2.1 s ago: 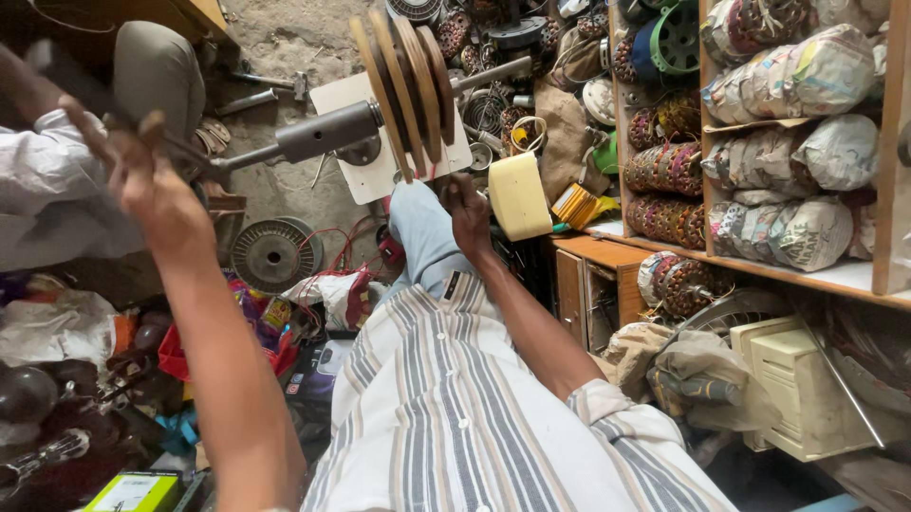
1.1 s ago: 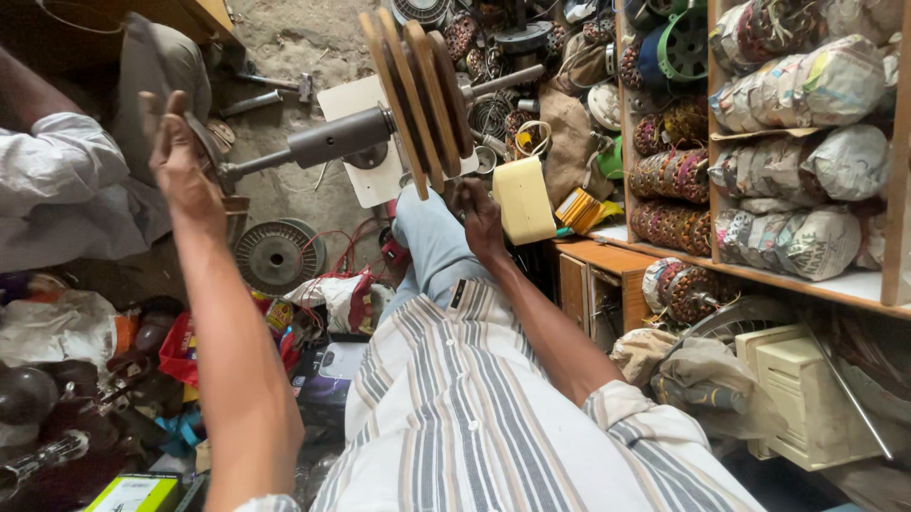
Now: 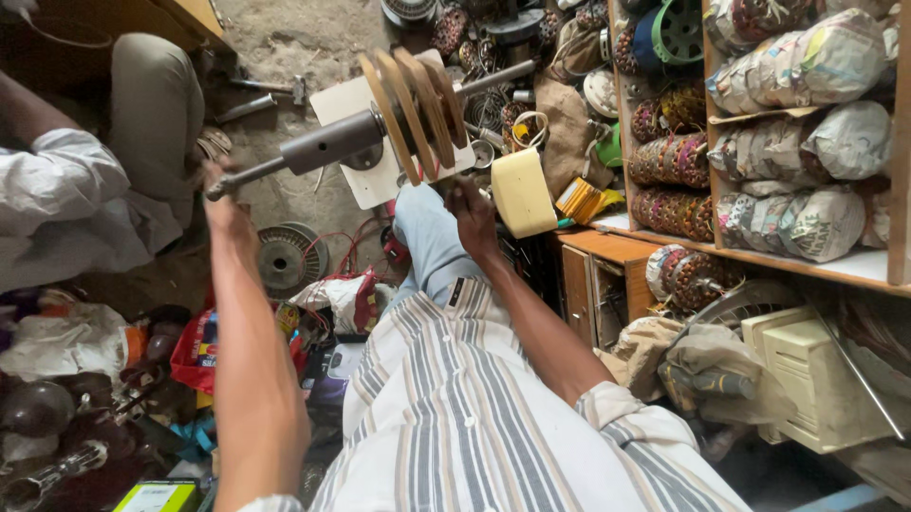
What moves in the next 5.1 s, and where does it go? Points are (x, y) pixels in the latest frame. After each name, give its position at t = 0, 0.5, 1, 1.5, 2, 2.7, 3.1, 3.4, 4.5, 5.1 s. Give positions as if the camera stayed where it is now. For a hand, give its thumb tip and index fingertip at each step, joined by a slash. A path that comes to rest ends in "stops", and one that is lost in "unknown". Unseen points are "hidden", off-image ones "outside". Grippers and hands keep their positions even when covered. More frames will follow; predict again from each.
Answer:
left hand: (208, 165)/(231, 163) (174, 248)/(161, 218) (218, 184)/(245, 179) (159, 230)/(144, 204) (225, 195)/(226, 177) (127, 152)/(132, 110) (227, 223)/(233, 202) (178, 249)/(172, 223) (129, 174)/(81, 145) (223, 278)/(224, 256)

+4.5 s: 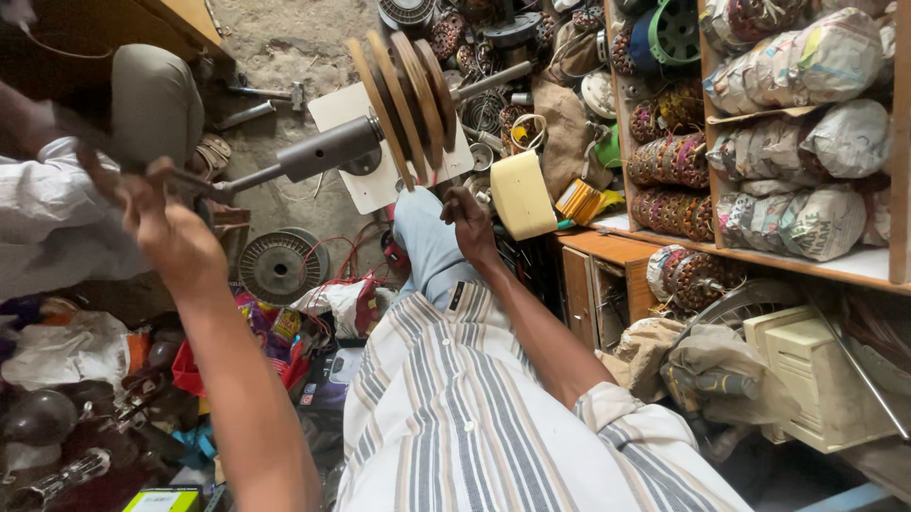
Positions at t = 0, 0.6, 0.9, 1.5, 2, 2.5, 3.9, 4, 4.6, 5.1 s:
hand-cranked coil winder with wooden discs: (394, 118) (393, 126) (388, 118) (388, 129) (388, 124) (383, 132) (394, 131) (393, 134) (388, 138) (396, 134)
left hand: (126, 185)/(79, 156) (221, 285)/(222, 263) (94, 170)/(95, 140) (205, 264)/(202, 239) (179, 146)/(207, 137) (194, 266)/(196, 236) (162, 149)/(197, 132) (194, 171)/(228, 163) (145, 282)/(126, 234) (191, 171)/(233, 165)
right hand: (451, 198)/(445, 199) (459, 206)/(451, 201) (455, 201)/(450, 198) (458, 212)/(452, 210) (461, 216)/(454, 213) (458, 219)/(452, 216) (450, 193)/(441, 195) stops

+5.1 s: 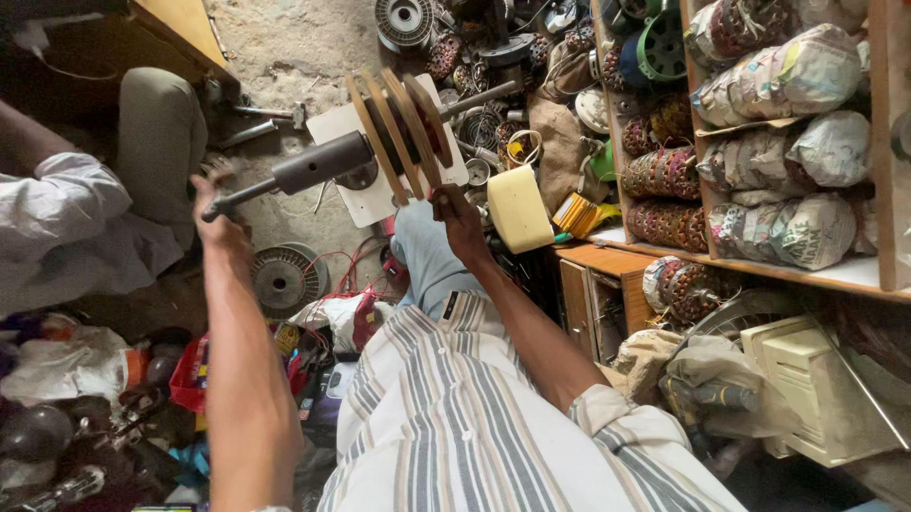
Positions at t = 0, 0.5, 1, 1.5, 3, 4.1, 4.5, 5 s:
hand-cranked coil winder with wooden discs: (390, 139) (384, 141) (385, 140) (378, 138) (382, 135) (373, 120) (368, 132) (366, 119)
left hand: (190, 180)/(231, 173) (148, 275)/(131, 240) (203, 186)/(226, 188) (109, 260)/(140, 238) (194, 184)/(212, 174) (228, 246)/(245, 238) (100, 227)/(96, 197) (206, 210)/(230, 201)

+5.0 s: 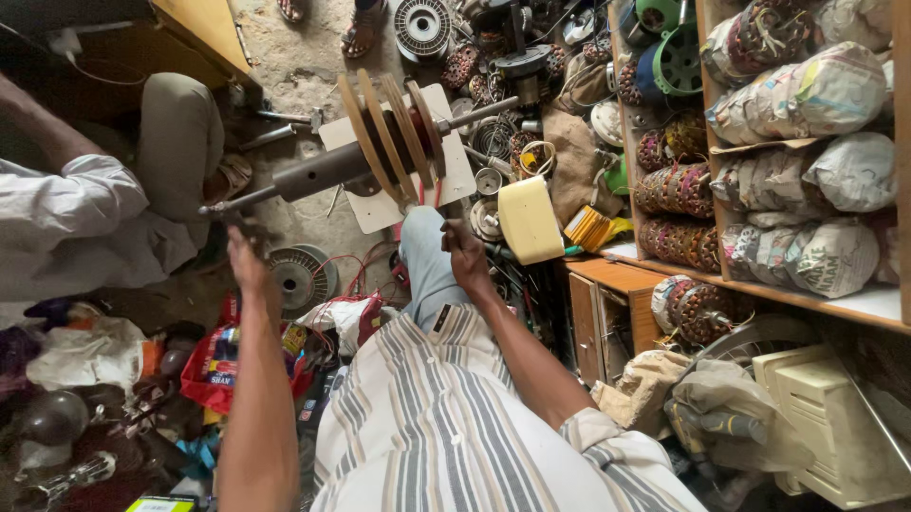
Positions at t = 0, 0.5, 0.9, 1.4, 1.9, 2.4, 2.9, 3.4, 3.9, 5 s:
hand-cranked coil winder with wooden discs: (383, 146) (375, 152) (387, 157) (380, 171) (409, 163) (389, 164) (406, 153) (392, 152) (391, 156) (404, 164)
left hand: (226, 225)/(250, 217) (116, 200)/(127, 178) (217, 216)/(243, 210) (131, 284)/(125, 268) (247, 215)/(256, 207) (138, 255)/(140, 234) (257, 259)/(275, 247) (122, 198)/(135, 183) (241, 269)/(251, 254) (225, 300)/(220, 270)

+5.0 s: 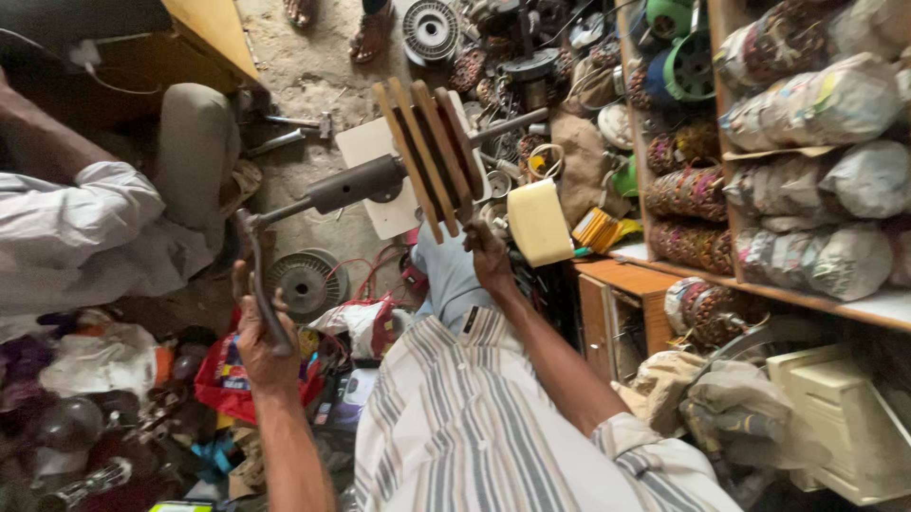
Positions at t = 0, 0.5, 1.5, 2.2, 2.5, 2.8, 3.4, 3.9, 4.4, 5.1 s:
hand-cranked coil winder with wooden discs: (419, 165) (419, 163) (407, 159) (408, 159) (407, 159) (406, 166) (403, 152) (401, 162) (413, 167) (405, 165)
left hand: (242, 306)/(235, 276) (219, 185)/(241, 170) (224, 186)/(251, 176) (180, 214)/(178, 178) (235, 223)/(260, 215) (223, 302)/(217, 272) (227, 213)/(263, 216) (174, 281)/(223, 284) (180, 176)/(234, 174) (201, 324)/(199, 295)

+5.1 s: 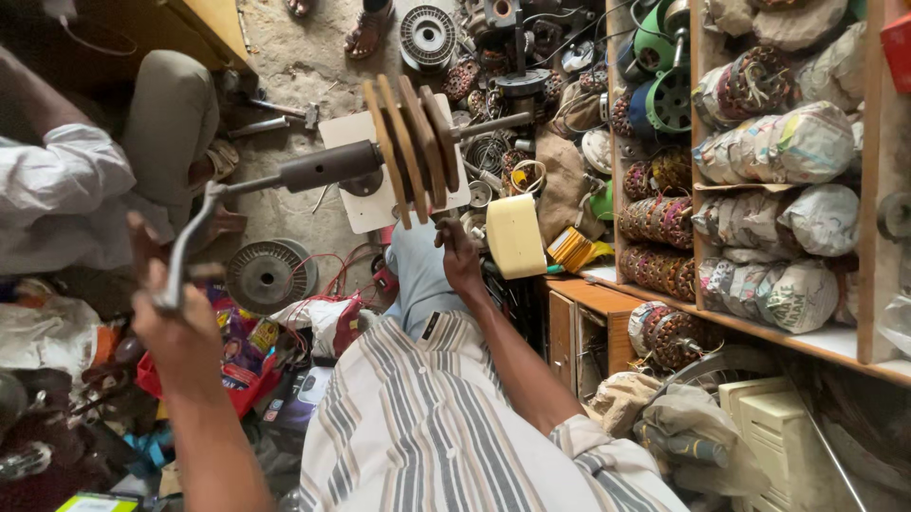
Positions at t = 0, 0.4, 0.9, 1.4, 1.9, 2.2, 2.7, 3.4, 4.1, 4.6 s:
left hand: (176, 283)/(177, 254) (166, 127)/(207, 116) (213, 283)/(221, 258) (176, 140)/(205, 124) (181, 277)/(208, 255) (121, 171)/(148, 139) (239, 286)/(253, 266) (188, 145)/(210, 134) (130, 198)/(128, 154) (236, 248)/(244, 228)
right hand: (447, 228)/(440, 226) (450, 229)/(443, 231) (449, 239)/(443, 239) (451, 228)/(446, 223) (447, 233)/(440, 230) (446, 231)/(441, 229) (448, 248)/(442, 246) (450, 240)/(444, 239) stops

